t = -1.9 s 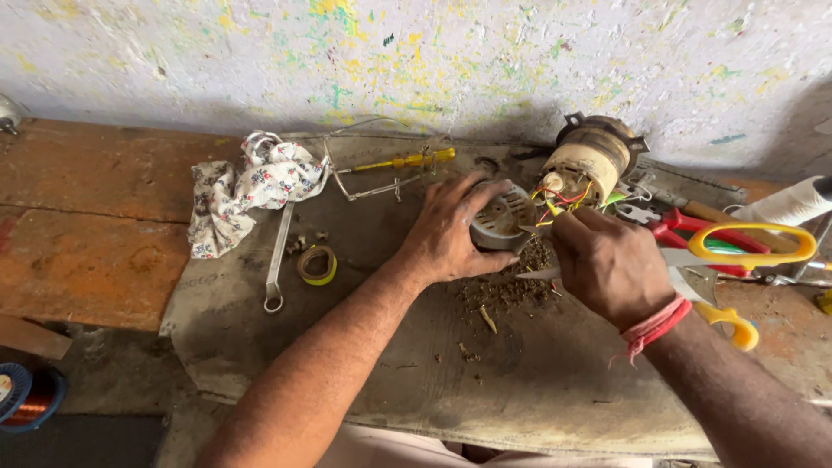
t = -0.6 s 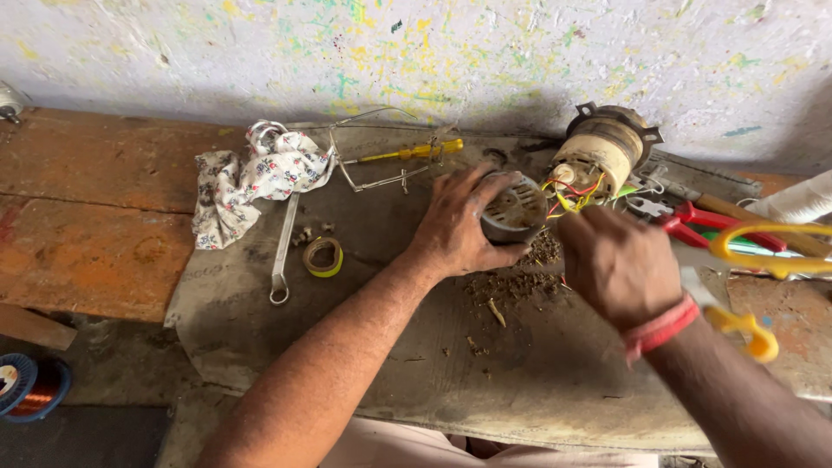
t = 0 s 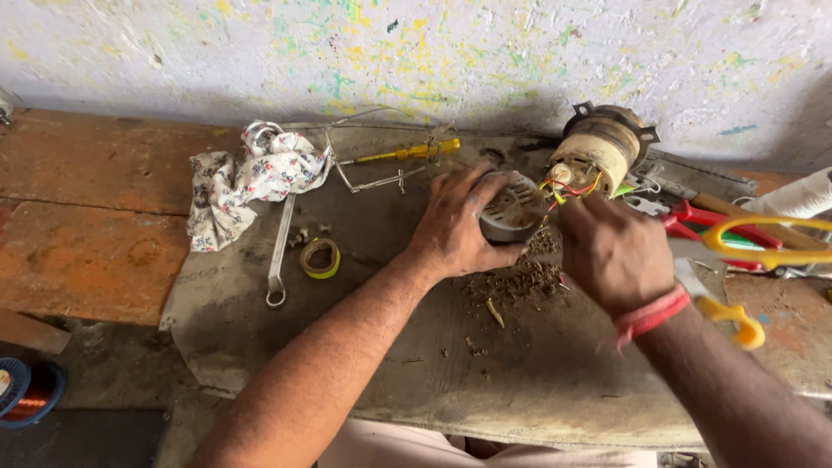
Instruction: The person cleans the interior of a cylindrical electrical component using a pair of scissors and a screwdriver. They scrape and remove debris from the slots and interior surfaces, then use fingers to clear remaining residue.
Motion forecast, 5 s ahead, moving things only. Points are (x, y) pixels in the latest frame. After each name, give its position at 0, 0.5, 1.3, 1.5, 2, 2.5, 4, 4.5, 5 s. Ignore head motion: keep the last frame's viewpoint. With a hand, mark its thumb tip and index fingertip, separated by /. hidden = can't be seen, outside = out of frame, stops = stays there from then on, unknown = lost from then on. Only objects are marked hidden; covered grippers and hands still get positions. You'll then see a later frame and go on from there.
yellow-handled scissors: (681, 263) (680, 263) (684, 276) (678, 274) (681, 263) (682, 279) (673, 277) (674, 270) (678, 264)
right hand: (567, 219)/(570, 227) (561, 214)/(574, 219) (567, 224)/(570, 228) (560, 228)/(566, 237) (564, 221)/(575, 226) (566, 227)/(569, 238) (552, 230)/(553, 233) (552, 221)/(561, 227) (565, 228)/(572, 234)

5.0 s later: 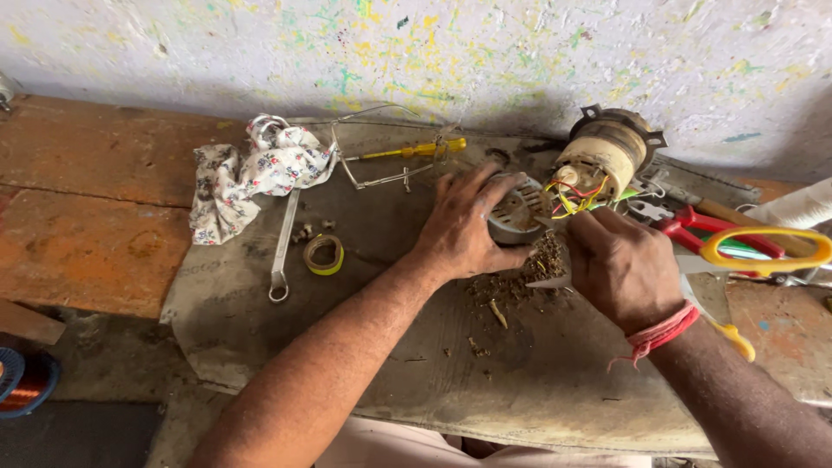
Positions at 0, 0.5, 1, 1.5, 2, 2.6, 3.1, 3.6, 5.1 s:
yellow-handled scissors: (684, 270) (680, 277) (672, 262) (666, 279) (675, 214) (675, 217) (672, 230) (678, 207) (683, 294)
yellow-handled screwdriver: (411, 149) (411, 149) (411, 149) (411, 149) (411, 149) (411, 149) (411, 149) (411, 149) (383, 81)
grey slotted cylindrical motor cover: (517, 209) (517, 211) (516, 212) (515, 212) (510, 210) (510, 210) (505, 212) (507, 215) (525, 232)
left hand: (525, 260)/(513, 177) (525, 261)/(515, 176) (525, 259)/(496, 148) (521, 260)/(495, 145) (516, 264)/(497, 147) (518, 266)/(494, 147) (518, 267)/(495, 148) (517, 263)/(496, 148) (380, 98)/(373, 90)
right hand: (571, 233)/(578, 238) (571, 239)/(575, 247) (560, 220)/(569, 235) (546, 245)/(557, 253) (541, 202)/(552, 200) (540, 202)/(550, 202) (549, 190)/(552, 193) (545, 198)/(550, 211) (566, 288)/(571, 266)

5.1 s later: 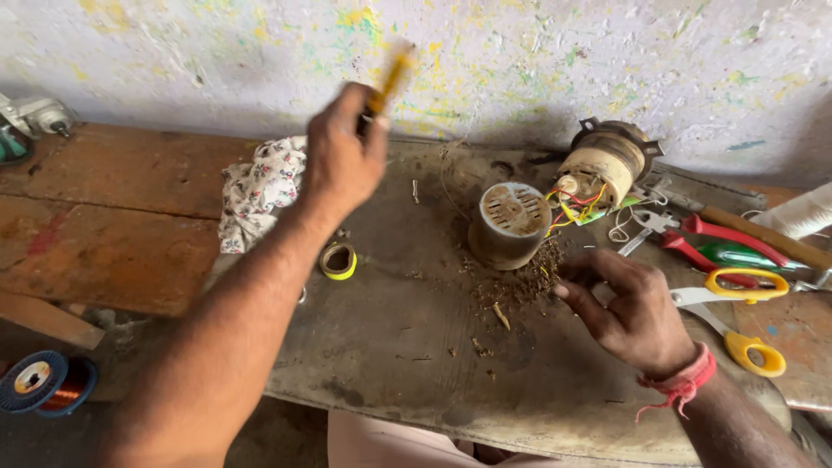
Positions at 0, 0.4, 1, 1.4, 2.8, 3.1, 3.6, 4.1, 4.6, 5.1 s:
yellow-handled screwdriver: (380, 99) (591, 165) (632, 186) (614, 183) (631, 186) (634, 181) (635, 178) (634, 182) (627, 193) (639, 187)
grey slotted cylindrical motor cover: (510, 225) (510, 225) (506, 208) stops
left hand: (380, 115)/(374, 107) (566, 187)/(564, 165) (508, 267)/(508, 179) (510, 263)/(508, 180) stops
right hand: (557, 287)/(562, 266) (543, 196)/(535, 175) (540, 209)/(542, 199) (523, 208)/(529, 201) (537, 212)/(538, 204) (541, 210)/(540, 201) (543, 211)/(542, 205) (539, 214)/(533, 202) (538, 211)/(538, 207) (546, 214)/(544, 209)

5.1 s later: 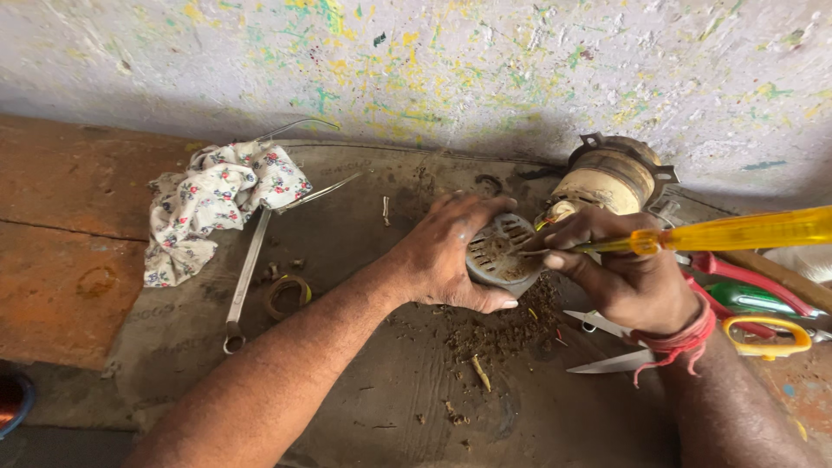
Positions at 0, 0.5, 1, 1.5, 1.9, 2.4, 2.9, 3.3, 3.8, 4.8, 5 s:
yellow-handled screwdriver: (673, 239) (663, 253) (669, 240) (647, 260) (660, 243) (674, 219) (658, 215) (662, 225) (661, 227) (658, 219) (648, 227)
right hand: (550, 260)/(548, 253) (544, 262)/(540, 253) (547, 253)/(546, 243) (545, 257)/(541, 251) (544, 259)/(541, 249) (553, 252)/(548, 238) (542, 242)/(546, 233) (544, 241)/(552, 234) (538, 242)/(545, 239) (537, 235)/(550, 236) (531, 250)/(540, 245)

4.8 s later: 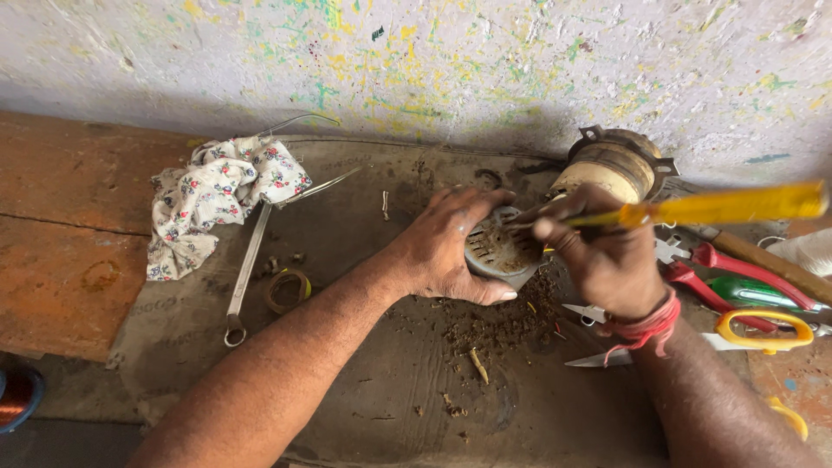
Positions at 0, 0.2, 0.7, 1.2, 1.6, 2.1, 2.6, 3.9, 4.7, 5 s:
yellow-handled screwdriver: (660, 212) (650, 220) (643, 225) (650, 201) (680, 176) (659, 196) (668, 198) (681, 167) stops
right hand: (537, 228)/(550, 230) (531, 244)/(540, 239) (525, 250)/(534, 241) (534, 243)/(544, 237) (573, 229)/(573, 224) (543, 234)/(545, 225) (552, 233)/(559, 227) (568, 219)/(565, 226) stops

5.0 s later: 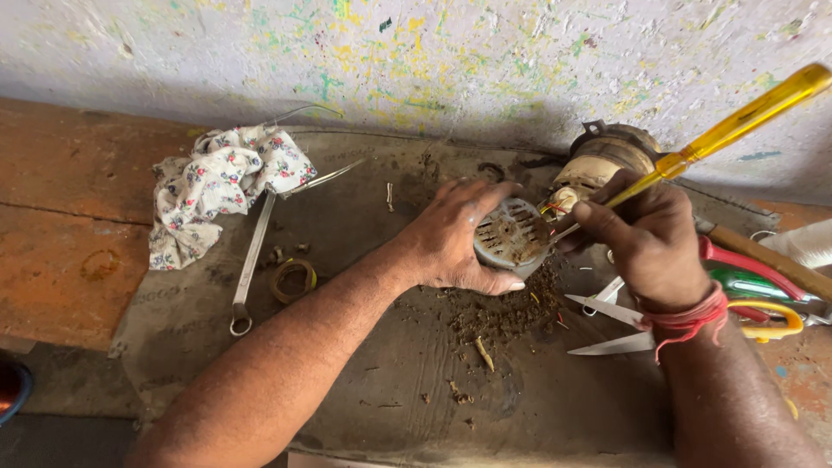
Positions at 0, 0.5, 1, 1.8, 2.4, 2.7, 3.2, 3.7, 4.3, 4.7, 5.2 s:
yellow-handled screwdriver: (681, 159) (677, 159) (675, 166) (672, 162) (643, 177) (628, 177) (676, 178) (633, 187) (684, 218) (657, 261) (413, 132)
grey slotted cylindrical motor cover: (511, 238) (509, 238) (509, 240) (510, 238) (510, 239) (509, 241) (511, 240) (507, 240) (504, 237) (523, 260) (516, 245)
left hand: (512, 295)/(511, 191) (512, 295)/(508, 191) (511, 294)/(513, 195) (510, 292)/(509, 191) (512, 292)/(512, 187) (512, 292)/(517, 189) (511, 292)/(509, 189) (511, 294)/(512, 190) (512, 291)/(509, 184) (522, 258)/(559, 191) (497, 186)/(502, 186)
right hand: (575, 213)/(576, 215) (574, 214)/(576, 217) (567, 214)/(567, 221) (564, 215)/(567, 221) (553, 222)/(560, 225) (540, 222)/(549, 227) (564, 210)/(572, 215) (538, 219)/(545, 217) (582, 189)/(594, 189) (531, 242)/(553, 225) (534, 295)/(553, 189)

